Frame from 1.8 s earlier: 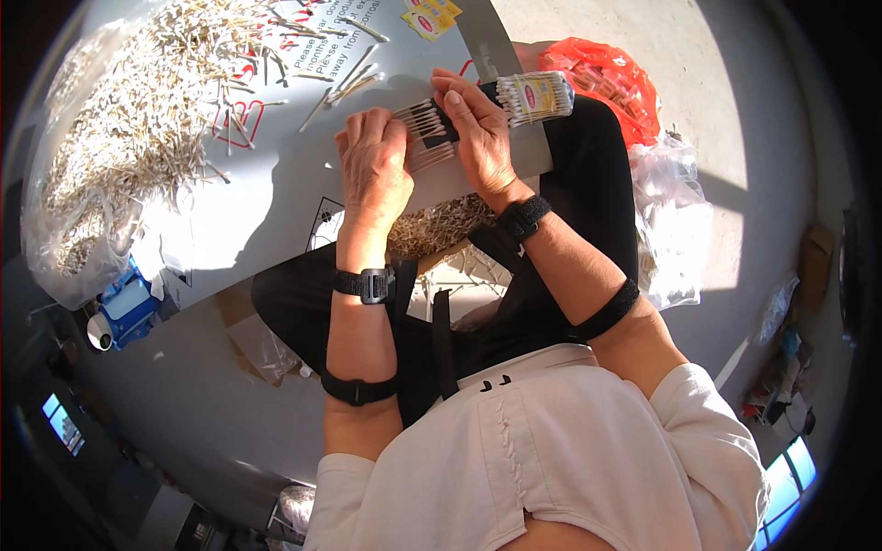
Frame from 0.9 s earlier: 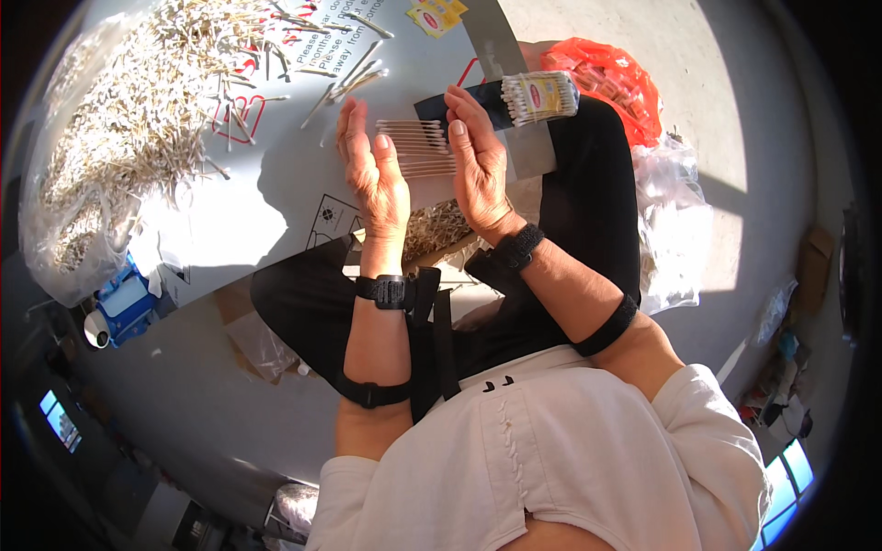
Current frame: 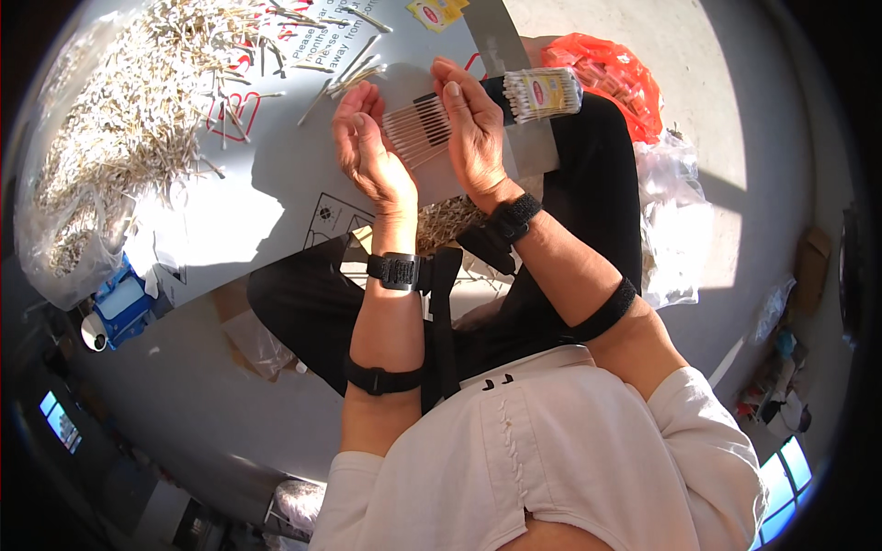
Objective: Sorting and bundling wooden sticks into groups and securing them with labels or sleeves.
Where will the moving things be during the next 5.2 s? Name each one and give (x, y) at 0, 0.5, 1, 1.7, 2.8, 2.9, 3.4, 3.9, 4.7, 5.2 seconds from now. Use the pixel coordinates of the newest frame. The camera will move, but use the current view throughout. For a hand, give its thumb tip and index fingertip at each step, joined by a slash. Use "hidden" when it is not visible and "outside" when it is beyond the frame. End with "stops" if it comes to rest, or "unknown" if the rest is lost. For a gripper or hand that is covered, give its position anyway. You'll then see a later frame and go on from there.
left hand: (356, 111)/(359, 86) (368, 153)/(374, 136) (371, 150)/(382, 137) (403, 190)/(391, 158) (354, 91)/(350, 80) (355, 89)/(352, 80) (395, 99)/(393, 97) (363, 98)/(360, 73) (342, 88)/(337, 74) (362, 99)/(355, 72)
right hand: (450, 84)/(436, 65) (438, 106)/(438, 98) (431, 136)/(429, 130) (462, 96)/(452, 86) (459, 85)/(441, 70) (459, 85)/(440, 70) (463, 81)/(442, 69) (448, 78)/(431, 62) stops

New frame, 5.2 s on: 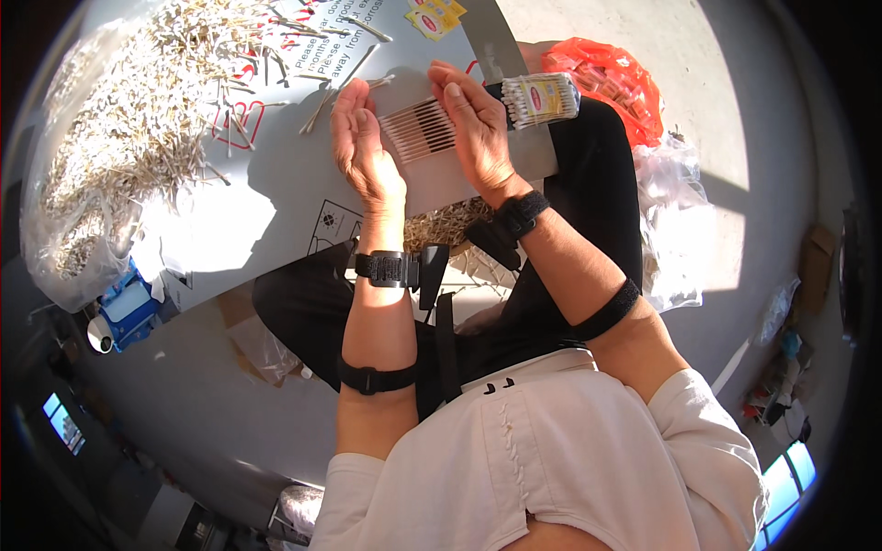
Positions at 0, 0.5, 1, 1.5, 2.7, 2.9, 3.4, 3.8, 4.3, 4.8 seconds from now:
bunch of wooden cotton swabs: (418, 131) (424, 127) (422, 128) (423, 129) (426, 130) (425, 129) (428, 130) (427, 124) (434, 120) (488, 106)
left hand: (362, 107)/(355, 81) (457, 165)/(402, 106) (455, 162)/(403, 104) unknown
right hand: (448, 85)/(432, 70) (463, 115)/(460, 110) (455, 136)/(458, 136) (457, 140)/(460, 139) (456, 129)/(450, 121) (453, 126)/(447, 114) (456, 146)/(443, 92) (457, 140)/(436, 93) (529, 101)/(521, 66) (523, 103)/(516, 68)

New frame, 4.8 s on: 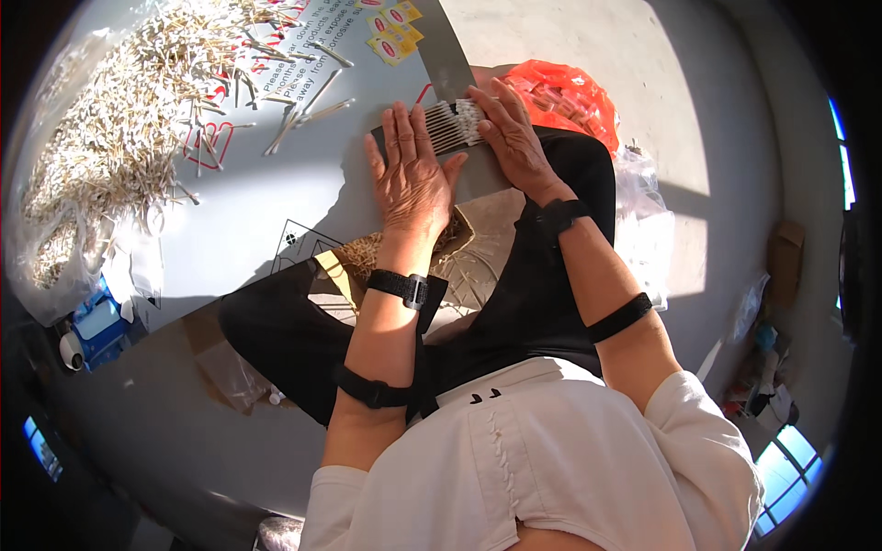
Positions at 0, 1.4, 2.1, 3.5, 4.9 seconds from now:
clear swab packet with yellow label: (489, 118) hidden (479, 118) (480, 120) (508, 110)
left hand: (459, 154)/(417, 107) (433, 113)/(433, 111) (451, 163)/(443, 138) (425, 108)/(406, 85) (434, 123)/(431, 115)

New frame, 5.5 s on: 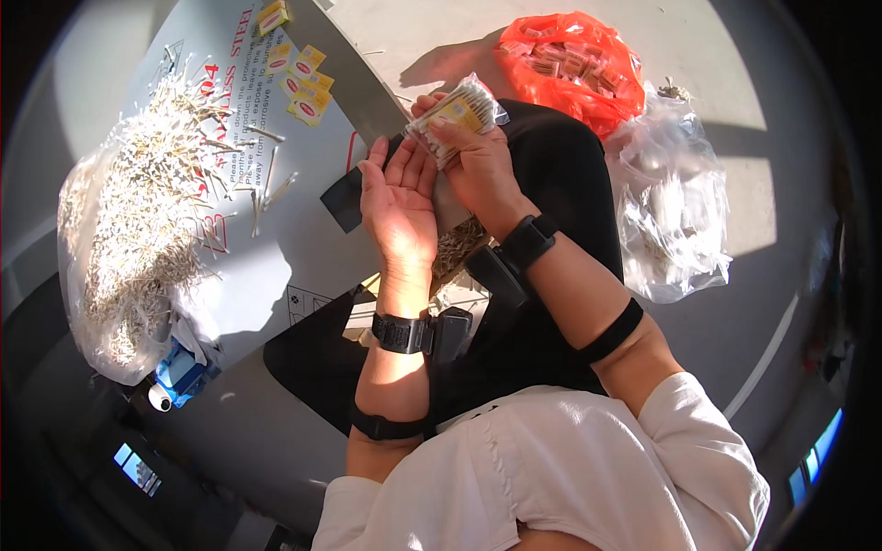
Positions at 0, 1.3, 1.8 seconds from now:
empty clear plastic sleeve: hidden (374, 207) (390, 191)
left hand: (351, 162)/(381, 139) (362, 201)/(356, 201) (375, 184)/(376, 181)
right hand: (433, 122)/(438, 96) (374, 212)/(385, 169) (388, 184)/(382, 177)

